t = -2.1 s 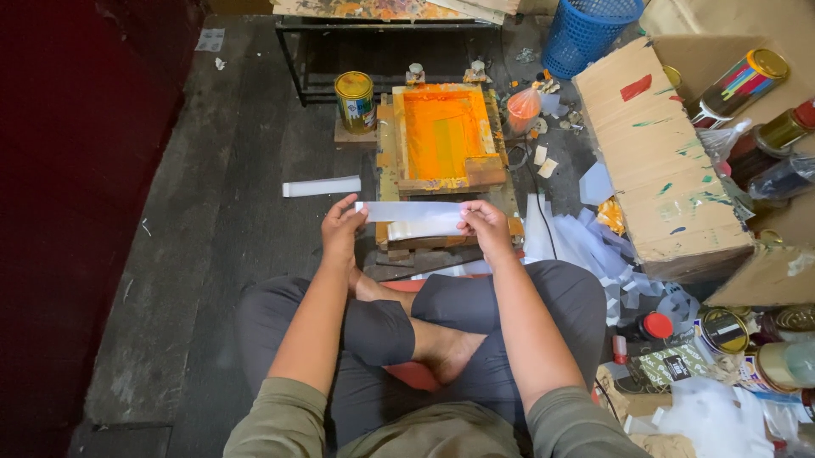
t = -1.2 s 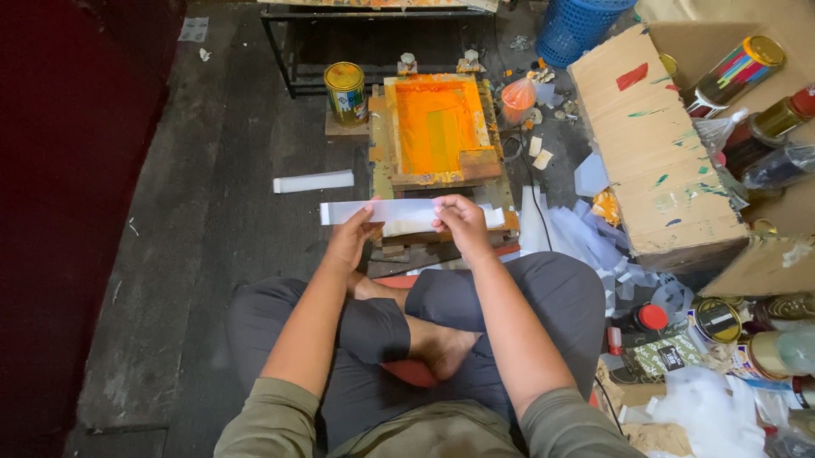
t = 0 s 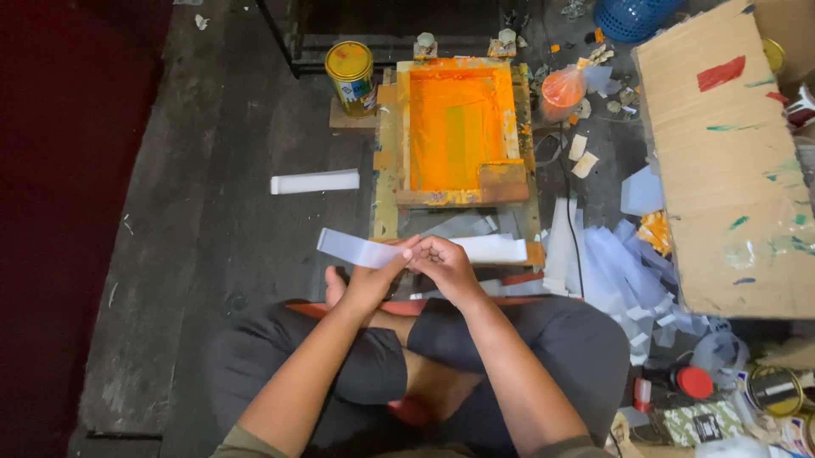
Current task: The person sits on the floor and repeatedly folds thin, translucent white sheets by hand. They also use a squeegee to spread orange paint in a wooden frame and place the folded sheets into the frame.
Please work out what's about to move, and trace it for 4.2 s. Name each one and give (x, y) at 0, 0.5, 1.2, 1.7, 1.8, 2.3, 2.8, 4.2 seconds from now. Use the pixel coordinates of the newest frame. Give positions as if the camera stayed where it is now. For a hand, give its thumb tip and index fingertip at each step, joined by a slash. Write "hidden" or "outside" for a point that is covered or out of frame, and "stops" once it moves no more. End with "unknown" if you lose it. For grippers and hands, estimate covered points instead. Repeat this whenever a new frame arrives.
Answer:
translucent white strip: (364, 252) (370, 236) (419, 221) (436, 224) (437, 225) (454, 244) (465, 252) (466, 245)
left hand: (414, 253)/(416, 239) (407, 232)/(408, 223) (359, 218)/(356, 210) (374, 225)/(371, 218) (375, 226)/(372, 220) (393, 234)/(390, 234) (411, 245)/(404, 245) (410, 242)/(405, 244)
right hand: (411, 260)/(406, 254) (439, 240)/(442, 237) (484, 218)/(489, 219) (496, 219)/(493, 214) (485, 223)/(482, 214) (432, 244)/(431, 226) (416, 250)/(413, 237) (424, 246)/(420, 243)

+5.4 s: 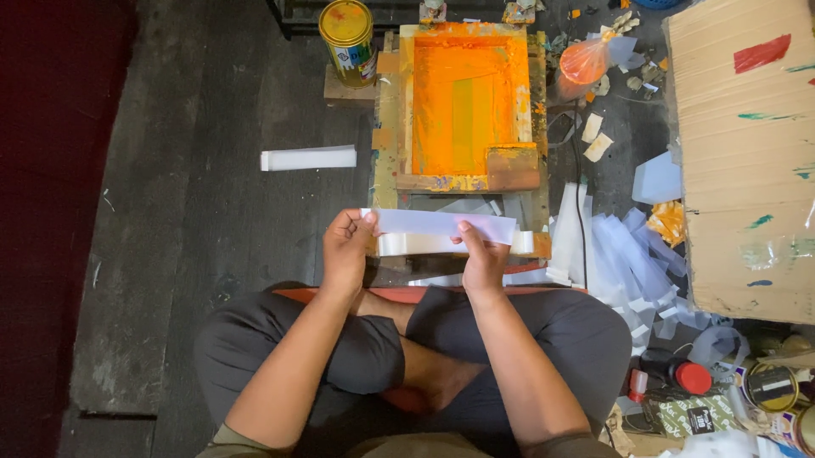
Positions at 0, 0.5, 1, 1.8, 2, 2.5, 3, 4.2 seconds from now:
translucent white strip: (438, 225) (424, 216) (416, 208) (385, 206) (382, 214) (325, 122) (299, 144) (310, 155)
left hand: (372, 214)/(375, 217) (358, 209)/(361, 215) (344, 206)/(349, 211) (310, 213)/(312, 213) (301, 220)/(300, 221) (221, 120)/(216, 108) (245, 158)/(235, 153) (269, 175)/(256, 158)
right hand: (459, 226)/(457, 234) (483, 220)/(480, 214) (485, 216)/(483, 208) (438, 241)/(435, 237) (437, 249)/(432, 246) (374, 186)/(373, 180) (318, 143)/(310, 138) (337, 180)/(340, 155)

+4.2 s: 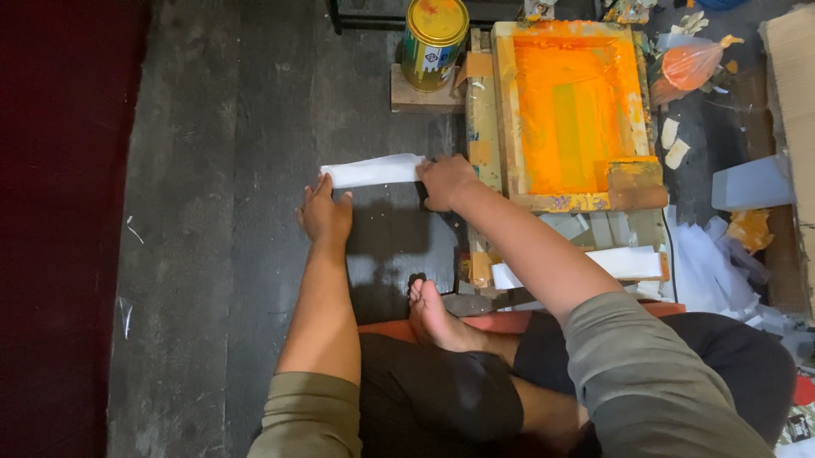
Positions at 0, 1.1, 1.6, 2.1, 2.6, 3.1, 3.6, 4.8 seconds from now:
stack of white strips: (593, 265) (593, 265) (579, 280) (572, 271) (561, 269) (561, 269) (580, 271) (575, 272)
left hand: (347, 197)/(327, 177) (325, 181)/(310, 160) (514, 219)/(515, 205) (579, 304)/(575, 239) (558, 300)/(555, 264) (550, 293)/(552, 264) (575, 300)/(569, 263) (576, 302)/(572, 259)
right hand: (426, 201)/(422, 171) (445, 207)/(442, 193) (629, 296)/(627, 261) (599, 298)/(591, 252) (609, 286)/(600, 261) (621, 291)/(609, 261) (655, 301)/(641, 270) (664, 296)/(650, 266)

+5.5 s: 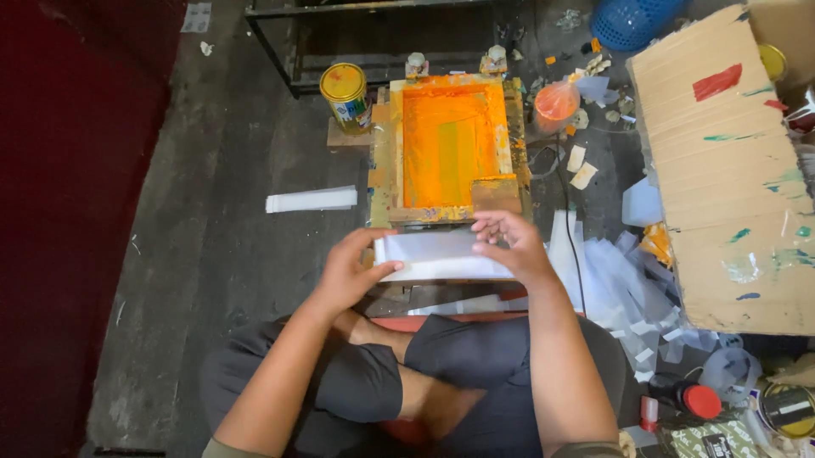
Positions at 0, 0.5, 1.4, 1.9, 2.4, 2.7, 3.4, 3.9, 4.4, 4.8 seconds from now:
translucent white strip: (430, 246) (416, 251) (431, 231) (431, 233) (448, 262) (447, 266) (446, 270) (452, 263) (454, 254) (428, 242)
left hand: (400, 267)/(393, 233) (402, 273)/(398, 241) (376, 241)/(371, 220) (376, 240)/(374, 227) (396, 252)/(396, 249) (404, 259)/(404, 253) (411, 272)/(410, 266) (407, 265)/(406, 260) (391, 246)/(395, 243) (362, 229)/(371, 232)
right hand: (471, 251)/(477, 215) (440, 266)/(438, 224) (481, 224)/(485, 212) (454, 240)/(446, 217) (416, 265)/(410, 224) (410, 272)/(400, 230) (406, 276)/(393, 238) (418, 266)/(398, 235) (436, 251)/(423, 217) (452, 242)/(443, 207)

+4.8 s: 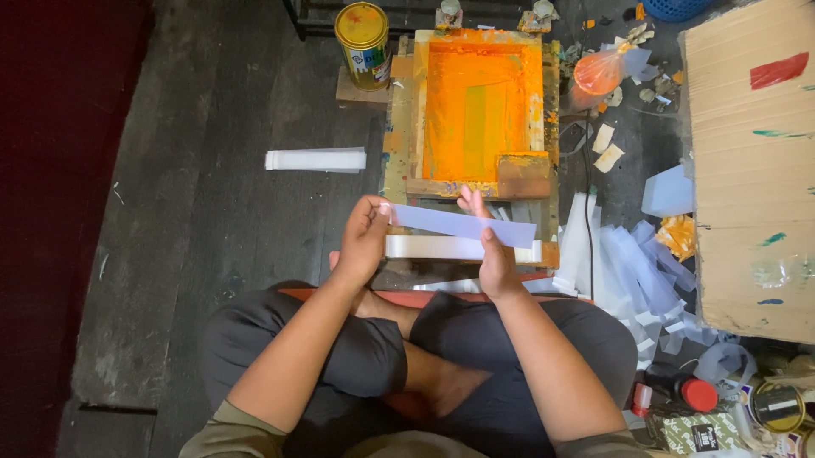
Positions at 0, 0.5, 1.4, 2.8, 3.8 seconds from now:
translucent white strip: (458, 225) (436, 217) (426, 206) (396, 212) (393, 239)
left hand: (384, 205)/(394, 208) (357, 198)/(368, 204) (353, 195)/(361, 197) (376, 224)/(405, 187) (433, 248)/(441, 251)
right hand: (488, 229)/(478, 188) (497, 227)/(486, 187) (490, 214)/(495, 202) (465, 225)/(468, 215) (432, 251)/(436, 244)

